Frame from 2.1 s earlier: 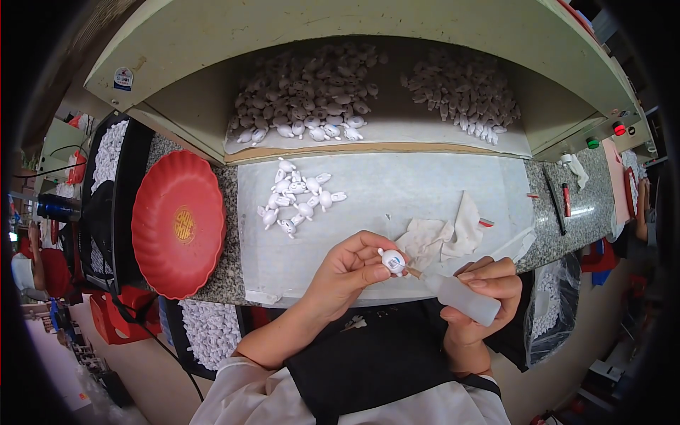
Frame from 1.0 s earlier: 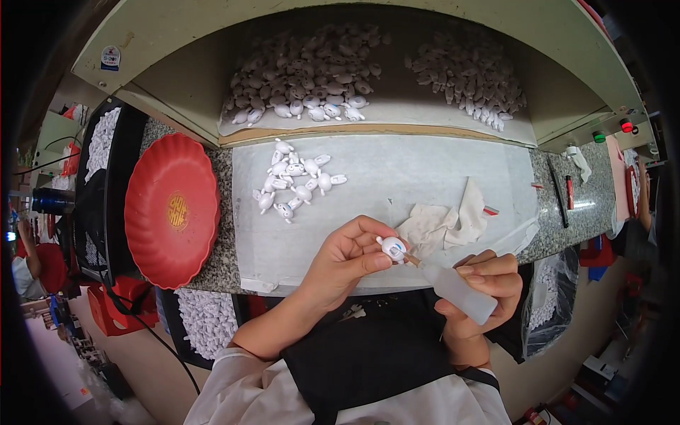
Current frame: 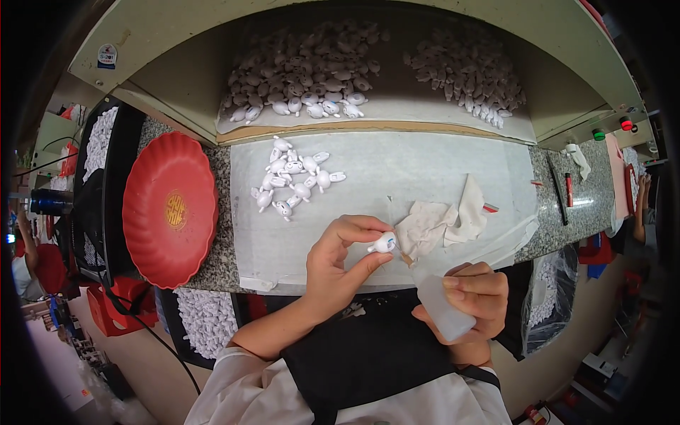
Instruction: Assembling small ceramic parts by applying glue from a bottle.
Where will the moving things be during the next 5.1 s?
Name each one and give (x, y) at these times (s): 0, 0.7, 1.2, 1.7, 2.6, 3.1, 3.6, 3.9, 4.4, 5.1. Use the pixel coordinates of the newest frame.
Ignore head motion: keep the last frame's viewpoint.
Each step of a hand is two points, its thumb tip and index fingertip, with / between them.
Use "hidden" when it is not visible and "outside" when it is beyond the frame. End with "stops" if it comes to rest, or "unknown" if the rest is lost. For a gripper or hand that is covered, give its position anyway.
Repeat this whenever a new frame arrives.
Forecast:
translucent glue bottle: (443, 306) (478, 161) (433, 74) (460, 237) (446, 253) (448, 240) (445, 247) (440, 250) (434, 267) (446, 267)
white ceramic figurine body: (385, 243) (327, 208) (343, 226) (381, 232) (390, 249) (392, 239) (395, 243) (390, 247) (381, 249) (390, 258)
white ceramic rabbit head: hidden hidden hidden (423, 231) (407, 249) (407, 241) (412, 243) (406, 247) (398, 257) (408, 261)
left hand: (386, 257)/(372, 239) (332, 222)/(319, 202) (343, 238)/(336, 214) (379, 247)/(378, 223) (390, 261)/(392, 240) (390, 251)/(389, 226) (394, 254)/(391, 228) (388, 259)/(391, 237) (380, 261)/(383, 238) (387, 273)/(394, 247)
right hand: (412, 314)/(448, 294) (465, 169)/(472, 145) (431, 87)/(427, 70) (421, 243)/(425, 225) (402, 260)/(410, 247) (414, 244)/(420, 234) (411, 251)/(418, 240) (404, 258)/(412, 247) (394, 266)/(403, 254) (400, 271)/(410, 258)

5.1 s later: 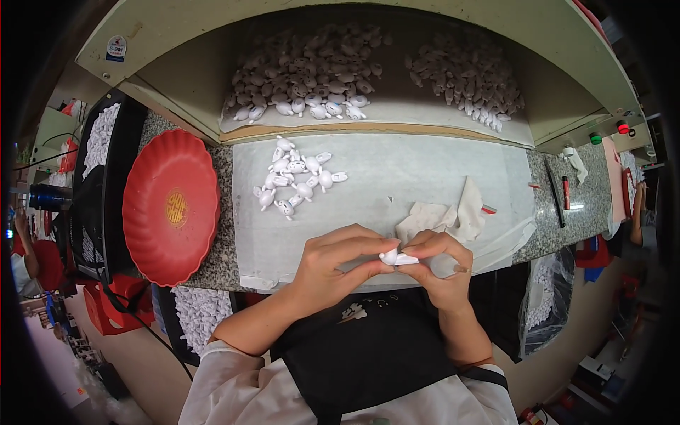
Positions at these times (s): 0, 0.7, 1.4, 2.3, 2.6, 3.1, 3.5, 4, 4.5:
translucent glue bottle: (443, 266) (476, 320) (448, 228) (449, 233) (443, 241) (433, 244) (434, 244) (455, 238) (511, 267)
white ceramic figurine body: (389, 257) (398, 315) (391, 234) hidden hidden hidden (315, 203) stops
white ceramic rabbit head: (406, 259) (421, 312) (401, 221) hidden hidden hidden hidden hidden (305, 203)
white ceramic figurine body: hidden hidden hidden hidden hidden hidden (387, 66) (403, 163) (395, 240)
left hand: (386, 271)/(393, 246) (387, 317)/(399, 294) (378, 228)/(397, 230) (340, 210)/(343, 185) (324, 187)/(333, 155) (391, 38)/(388, 24) (386, 73)/(386, 62) (397, 169)/(409, 143) (385, 247)/(400, 224)
right hand: (399, 270)/(408, 257) (416, 324)/(429, 306) (412, 230)/(414, 211) (421, 232)/(424, 206) (416, 237)/(420, 218) (408, 238)/(413, 223) (409, 238)/(414, 225) (443, 249)/(452, 218) (499, 280)/(518, 251)

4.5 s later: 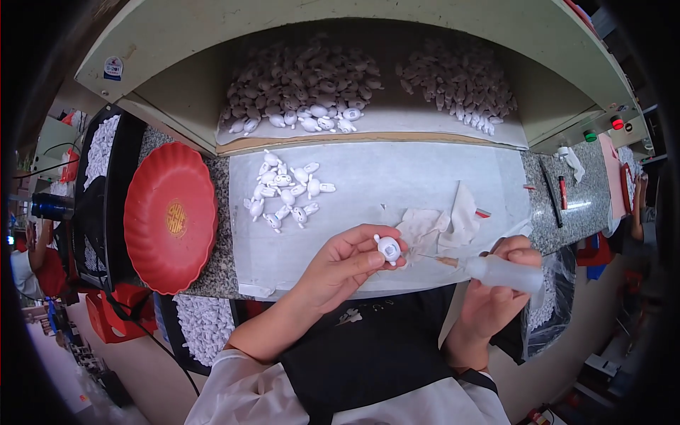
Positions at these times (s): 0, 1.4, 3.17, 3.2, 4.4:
translucent glue bottle: (504, 273) (448, 306) (467, 191) (465, 179) (441, 256)
white ceramic figurine body: (389, 249) (384, 255) (333, 219) (331, 220) (382, 247)
left hand: (379, 256)/(393, 233) (385, 274)/(378, 247) (339, 235)/(322, 214) (338, 237)/(321, 216) (380, 262)/(379, 235)
right hand: (491, 286)/(512, 256) (415, 324)/(457, 298) (457, 202)/(465, 180) (452, 187)/(459, 165) (402, 256)/(410, 243)

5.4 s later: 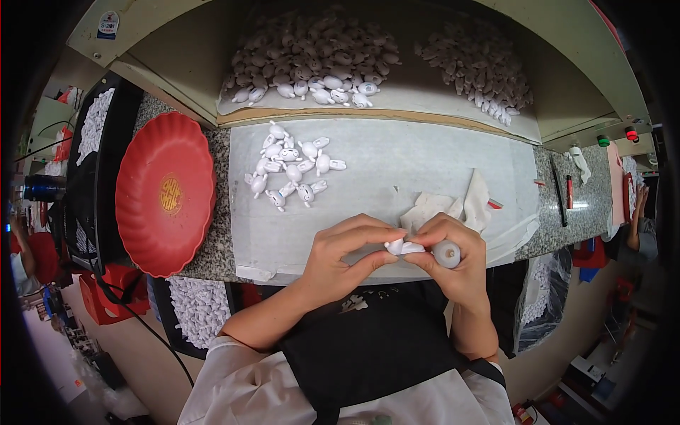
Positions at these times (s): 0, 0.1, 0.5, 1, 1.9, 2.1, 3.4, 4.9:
translucent glue bottle: (446, 254) (443, 244) (444, 235) (446, 245) (442, 242) (428, 234) (478, 224) (462, 287)
white ceramic figurine body: (395, 246) (392, 236) (393, 237) (392, 240) (394, 236) (381, 229) hidden (343, 177)
white ceramic rabbit head: (412, 248) (410, 237) (409, 233) (409, 241) (411, 239) (397, 231) hidden (350, 190)
white ceramic figurine body: hidden hidden hidden hidden hidden hidden (379, 188) (394, 243)
left hand: (392, 259)/(400, 235) (391, 253)/(398, 225) (392, 247)/(396, 215) (388, 252)/(394, 227) (391, 248)/(396, 224) (379, 239)/(386, 217) (372, 185)/(391, 175) (389, 254)/(396, 231)
right hand: (406, 257)/(416, 243) (406, 248)/(415, 234) (409, 238)/(413, 230) (409, 250)/(416, 236) (405, 246)/(413, 236) (393, 238)/(397, 227) (472, 235)/(480, 196) (424, 307)/(474, 278)

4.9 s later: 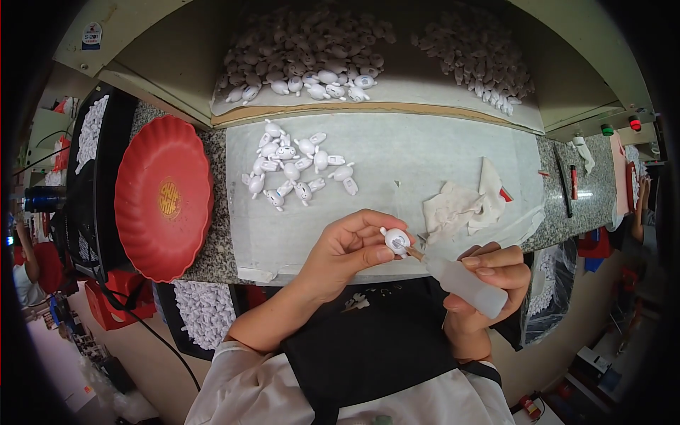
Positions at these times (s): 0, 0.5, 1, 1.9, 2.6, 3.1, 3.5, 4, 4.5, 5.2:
translucent glue bottle: (467, 286) (450, 300) (439, 305) (492, 125) (498, 121) (463, 250) (461, 251) (461, 248) (453, 242) (450, 260)
white ceramic figurine body: (396, 240) (391, 241) (387, 239) (353, 208) (375, 214) (402, 233) (404, 243) (403, 242) (401, 245) (400, 250)
white ceramic rabbit head: hidden hidden hidden hidden (467, 108) (426, 235) (422, 243) (421, 242) (416, 239) (417, 254)
left hand: (392, 252)/(399, 228) (390, 258)/(386, 233) (383, 249)/(378, 235) (352, 225)/(344, 200) (374, 229)/(371, 205) (397, 246)/(400, 220) (397, 250)/(401, 230) (398, 250)/(404, 230) (397, 253)/(402, 216) (395, 263)/(401, 239)
right hand: (429, 307)/(480, 276) (414, 318)/(464, 293) (402, 314)/(445, 299) (477, 131)/(479, 105) (465, 120)/(465, 106) (423, 242)/(433, 231) (416, 252)/(427, 240) (414, 251)/(426, 239) (419, 246)/(428, 233) (408, 264)/(420, 251)

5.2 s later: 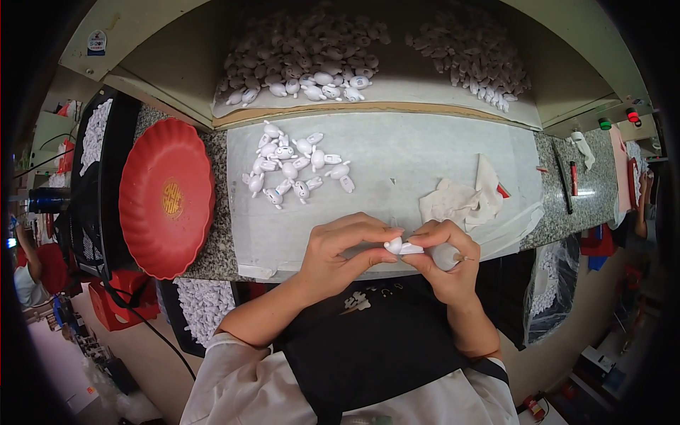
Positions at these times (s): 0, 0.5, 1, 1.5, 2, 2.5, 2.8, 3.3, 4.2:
translucent glue bottle: (445, 255) (449, 229) (467, 220) (459, 220) (457, 219) (474, 215) (489, 222) (494, 262) (459, 283)
white ceramic figurine body: (394, 245) (397, 238) (384, 192) (344, 164) stops
white ceramic rabbit head: (411, 249) (408, 227) (400, 193) (377, 185) (355, 177) stops
white ceramic figurine body: hidden hidden hidden hidden hidden (379, 200) (387, 215) (392, 226) (393, 228)
left hand: (391, 258)/(396, 234) (383, 225)/(407, 223) (384, 210)/(382, 186) (346, 142)/(354, 109) (390, 37)/(389, 35) (375, 202)/(392, 185) (386, 223)/(398, 198) (384, 232)/(397, 211) (386, 236)/(398, 215)
right hand: (403, 259)/(415, 246) (415, 233)/(418, 220) (435, 221)/(442, 186) (433, 217)/(450, 184) (434, 221)/(459, 196) (470, 227)/(475, 194) (487, 234)/(496, 210) (486, 274)/(509, 240) (419, 303)/(473, 274)

